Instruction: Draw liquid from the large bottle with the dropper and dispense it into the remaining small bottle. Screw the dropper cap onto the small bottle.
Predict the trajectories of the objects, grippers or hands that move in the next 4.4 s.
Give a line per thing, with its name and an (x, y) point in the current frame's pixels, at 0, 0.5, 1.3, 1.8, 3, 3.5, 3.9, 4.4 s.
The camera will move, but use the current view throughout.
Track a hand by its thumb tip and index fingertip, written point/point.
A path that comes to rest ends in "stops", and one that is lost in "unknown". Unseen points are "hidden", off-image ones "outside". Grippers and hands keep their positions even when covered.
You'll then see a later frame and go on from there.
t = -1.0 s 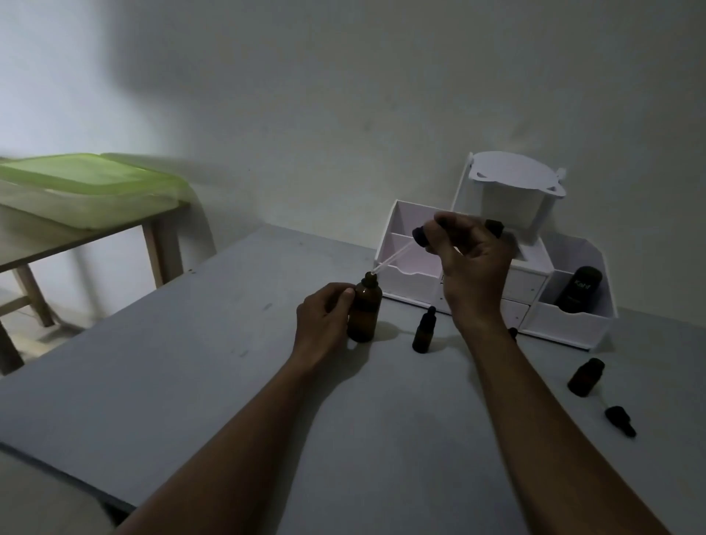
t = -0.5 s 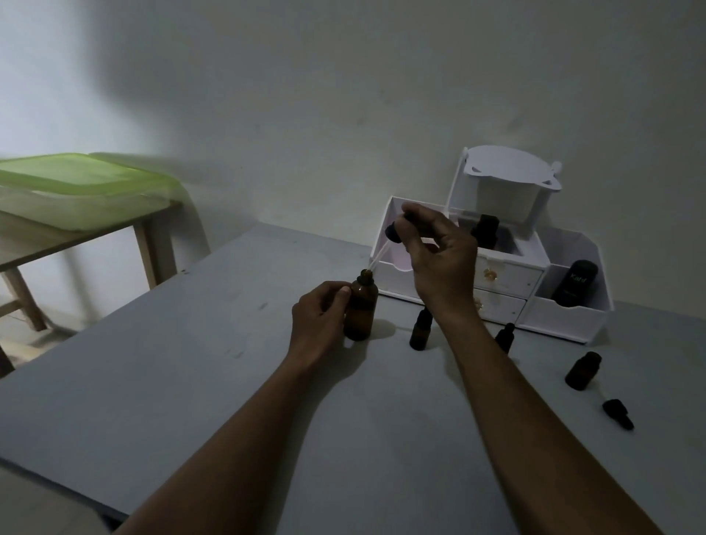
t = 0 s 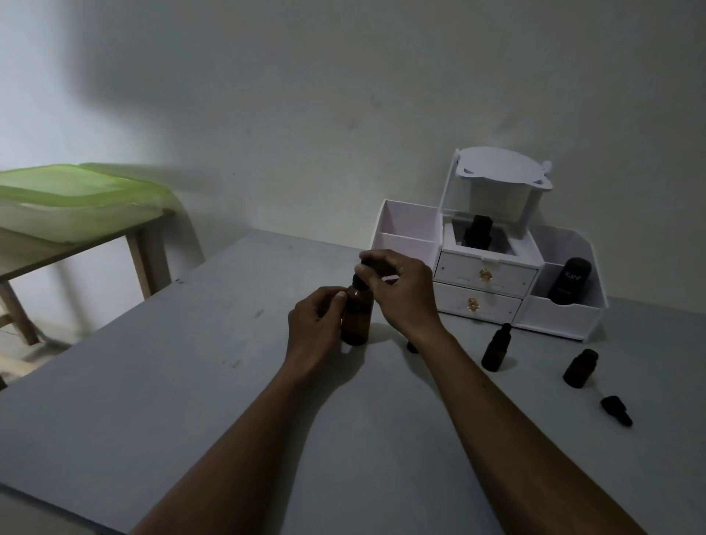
small black dropper cap: (616, 409) (616, 409) (627, 407) (678, 352) (602, 351) stops
left hand: (341, 293)/(349, 290) (358, 298)/(356, 280) (601, 378)/(576, 336) (602, 377)/(583, 346) (595, 370)/(592, 354) stops
right hand: (362, 264)/(362, 250) (486, 297)/(489, 280) (601, 407)/(616, 387) (647, 351)/(662, 338) (582, 353)/(598, 333) (599, 348)/(612, 327) (596, 348)/(611, 324) (594, 352)/(598, 332)

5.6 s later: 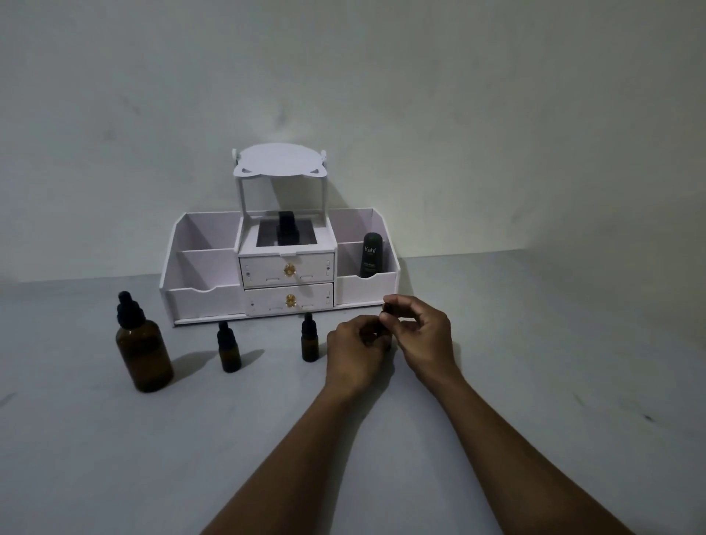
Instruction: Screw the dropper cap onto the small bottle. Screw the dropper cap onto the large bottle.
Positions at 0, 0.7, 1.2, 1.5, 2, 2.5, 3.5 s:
small black dropper cap: (387, 313) (376, 314) (366, 315) stops
left hand: (393, 334)/(388, 315) (133, 328)/(108, 299) (142, 358)/(132, 330) (137, 354)/(127, 330) (138, 351)/(133, 329) (137, 355)/(138, 329) (138, 355)/(130, 330)
right hand: (384, 315)/(387, 297) (305, 309)/(301, 288) (133, 309)/(126, 273) (124, 310)/(121, 289) (107, 318)/(120, 285) (112, 310)/(119, 285) (121, 317)/(121, 293)

